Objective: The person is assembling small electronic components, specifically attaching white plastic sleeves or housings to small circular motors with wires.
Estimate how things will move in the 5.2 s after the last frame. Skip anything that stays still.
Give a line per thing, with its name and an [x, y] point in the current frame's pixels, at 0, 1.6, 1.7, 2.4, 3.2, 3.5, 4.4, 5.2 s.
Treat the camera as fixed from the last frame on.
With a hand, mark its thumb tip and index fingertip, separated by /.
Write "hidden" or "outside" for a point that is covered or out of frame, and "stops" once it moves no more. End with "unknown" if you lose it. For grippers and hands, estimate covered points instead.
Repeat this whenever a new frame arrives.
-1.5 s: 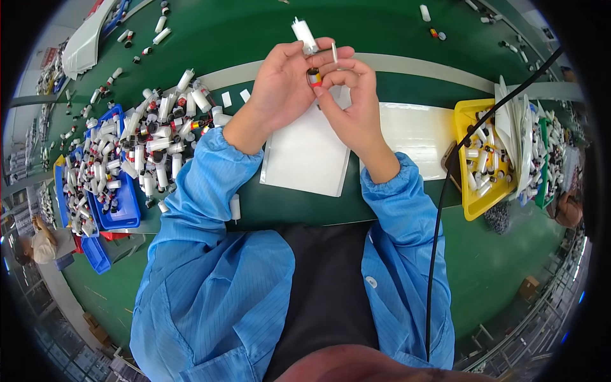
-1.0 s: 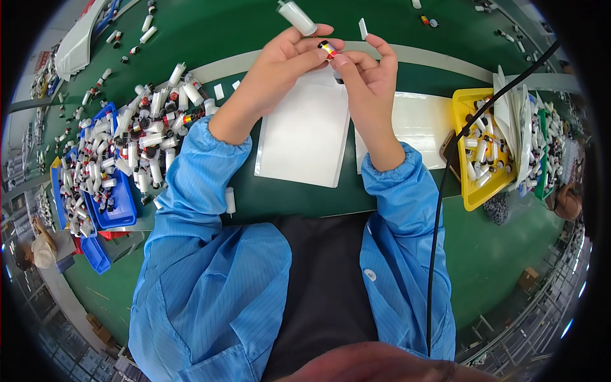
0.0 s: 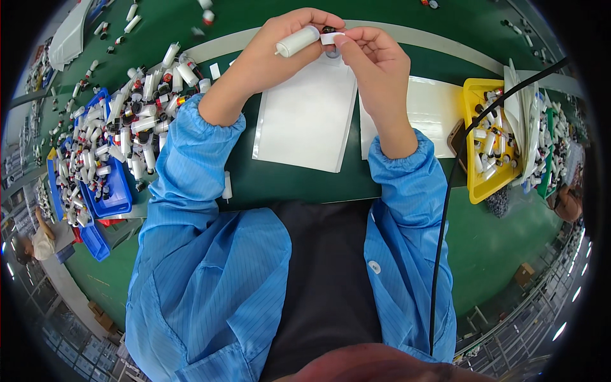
small white adhesive strip: hidden hidden hidden hidden hidden hidden [392, 42] [386, 55]
white sheet of adhesive strips: [305, 115] [305, 115] [305, 115] [317, 117] [315, 118] stops
left hand: [329, 45]/[340, 25] [198, 3]/outside outside [331, 82]/[348, 47] [335, 86]/[348, 54] [334, 86]/[349, 52] [339, 65]/[351, 33] outside
right hand: [341, 39]/[342, 32] [348, 69]/[351, 58] [348, 69]/[351, 56] [350, 74]/[346, 59] [354, 69]/[348, 60] [353, 70]/[347, 60] [412, 29]/[415, 22] [409, 27]/[409, 24]

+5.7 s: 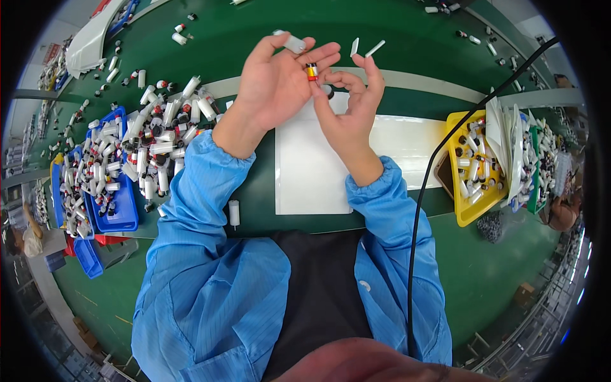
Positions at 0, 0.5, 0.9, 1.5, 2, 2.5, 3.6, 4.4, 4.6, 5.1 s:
white cylinder component with wired coil: [293, 44] [306, 43] [306, 46] [317, 52] [309, 56] [269, 28] [240, 31] stops
white cylinder component with wired coil: hidden hidden hidden hidden hidden [207, 3] [303, 35] [310, 40] [323, 39] [304, 34]
small white adhesive strip: [354, 47] [348, 56] [335, 75] [332, 76] [332, 76] hidden hidden hidden hidden hidden
small white adhesive strip: [375, 48] [374, 50] [360, 47] [360, 61] [360, 55] [345, 67] [349, 56] [355, 56] [358, 59] [360, 60]
left hand: [285, 37]/[314, 41] [322, 72]/[325, 51] [320, 74]/[329, 49] [326, 82]/[335, 60] [326, 77]/[338, 65] [238, 44]/[240, 27] [288, 26]/[321, 32] [329, 79]/[339, 52] [333, 73]/[340, 59] [324, 60]/[335, 45]
right hand: [321, 90]/[368, 56] [331, 89]/[363, 60] [350, 77]/[366, 56] [345, 76]/[365, 65] [342, 78]/[362, 63] [347, 78]/[351, 72] [313, 95]/[350, 64] [330, 88]/[357, 67] [336, 89]/[359, 70] [351, 80]/[367, 68]

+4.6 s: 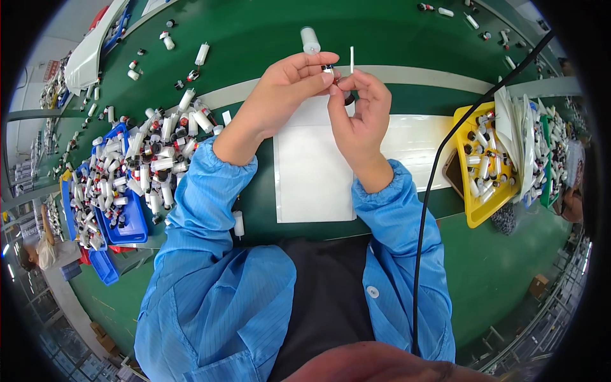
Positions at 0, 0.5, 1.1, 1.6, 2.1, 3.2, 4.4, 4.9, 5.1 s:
white cylinder component with wired coil: [310, 42] [290, 38] [312, 54] [294, 66] [289, 60] [240, 53] hidden hidden hidden
white cylinder component with wired coil: hidden hidden hidden hidden hidden hidden outside [242, 45] [251, 70]
small white adhesive strip: [352, 59] [354, 60] [330, 78] [333, 72] [333, 65] hidden hidden hidden hidden
left hand: [326, 76]/[333, 59] [315, 64]/[327, 46] [328, 80]/[339, 62] [326, 75]/[333, 59] [322, 67]/[332, 50] [249, 34]/[245, 17] outside [236, 17]/[263, 23] [242, 60]/[265, 68]
right hand: [331, 93]/[353, 71] [346, 83]/[362, 68] [341, 79]/[341, 79] [342, 80]/[345, 69] [338, 80]/[342, 76] [333, 84]/[326, 85] [287, 148]/[285, 140] [291, 155]/[290, 150] [294, 151]/[293, 146]

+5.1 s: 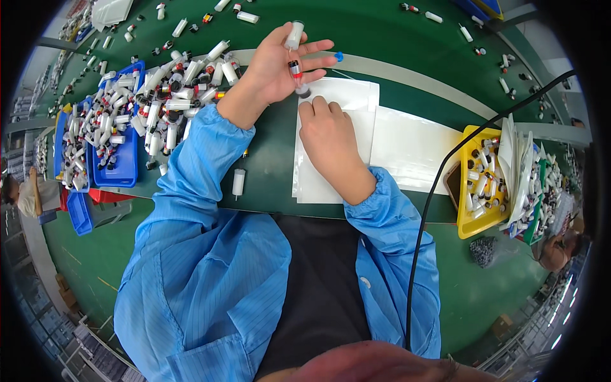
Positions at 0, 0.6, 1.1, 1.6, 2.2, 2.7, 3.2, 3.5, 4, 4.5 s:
white cylinder component with wired coil: [294, 37] [308, 49] [330, 42] [321, 41] [334, 51] [328, 61] [286, 16] hidden hidden hidden
white cylinder component with wired coil: hidden hidden hidden hidden hidden hidden hidden [392, 0] outside [349, 35]
small white adhesive strip: hidden hidden [365, 62] [364, 70] [342, 79] [348, 85] hidden hidden hidden hidden
small white adhesive strip: hidden hidden [392, 53] [400, 51] [368, 47] [369, 51] [358, 64] [369, 73] [407, 65] [387, 54]
left hand: [288, 26]/[308, 39] [306, 35]/[322, 51] [330, 45]/[353, 55] [339, 68]/[351, 48] [338, 79]/[355, 59] [344, 87]/[364, 62] [268, 18]/outside [368, 1]/outside outside [343, 44]/[368, 49]
right hand: [311, 124]/[312, 118] [323, 111]/[332, 104] [346, 90]/[377, 60] [365, 82]/[394, 60] [353, 79]/[372, 52] [362, 84]/[366, 56] [363, 78]/[370, 74] [371, 85]/[377, 83] [370, 80]/[408, 76] [356, 79]/[386, 64]

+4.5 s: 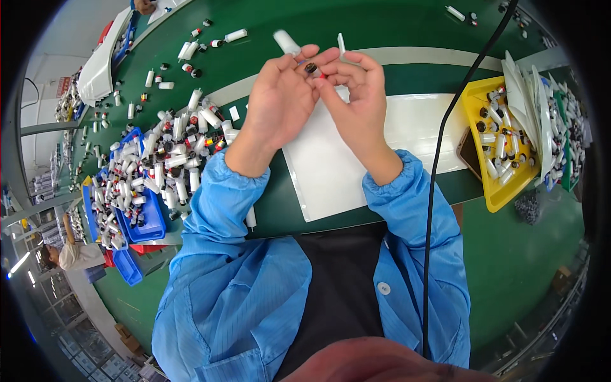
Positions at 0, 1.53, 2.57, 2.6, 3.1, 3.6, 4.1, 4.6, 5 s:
white cylinder component with wired coil: [288, 45] [286, 57] [278, 61] [279, 64] [348, 52] [339, 58] [207, 37] hidden hidden
white cylinder component with wired coil: hidden hidden hidden hidden hidden hidden hidden outside [301, 11]
small white adhesive strip: [341, 44] [321, 76] [323, 77] [322, 77] hidden hidden hidden hidden hidden
left hand: [290, 56]/[318, 48] [311, 73]/[324, 52] [316, 81]/[326, 53] [318, 81]/[326, 54] [326, 91]/[329, 62] [325, 88]/[326, 68] [199, 50]/[199, 38] outside outside
right hand: [321, 83]/[345, 55] [335, 75]/[333, 71] [334, 73]/[342, 51] [333, 74]/[344, 49] [339, 63]/[337, 48] [339, 61]/[331, 50] [310, 140]/[305, 130] stops

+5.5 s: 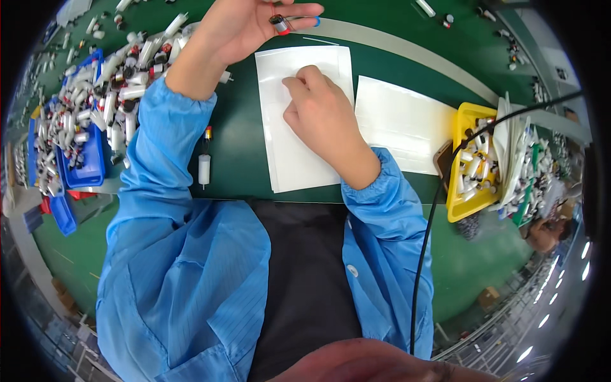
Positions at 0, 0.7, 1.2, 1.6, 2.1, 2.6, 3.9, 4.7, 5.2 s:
white cylinder component with wired coil: [279, 22] [293, 13] [293, 17] [294, 18] [296, 21] [295, 20] [326, 16] outside [342, 3]
small white adhesive strip: hidden hidden hidden hidden [294, 97] [311, 91] [380, 30] [365, 31] [342, 48]
small white adhesive strip: hidden hidden hidden hidden hidden [304, 74] [390, 28] [379, 28] [377, 20]
left hand: outside outside/[315, 10] outside/[314, 18] outside/[314, 19] [301, 2]/[318, 23] [297, 1]/[316, 20] [322, 17]/[350, 31] [330, 26]/[343, 9] [330, 37]/[347, 19]
right hand: [296, 103]/[294, 89] [301, 99]/[296, 83] [300, 104]/[297, 86] [302, 101]/[302, 90] [300, 100]/[302, 92] [314, 92]/[318, 76] [350, 56]/[384, 40] [335, 54]/[376, 41] [368, 53]/[385, 32]

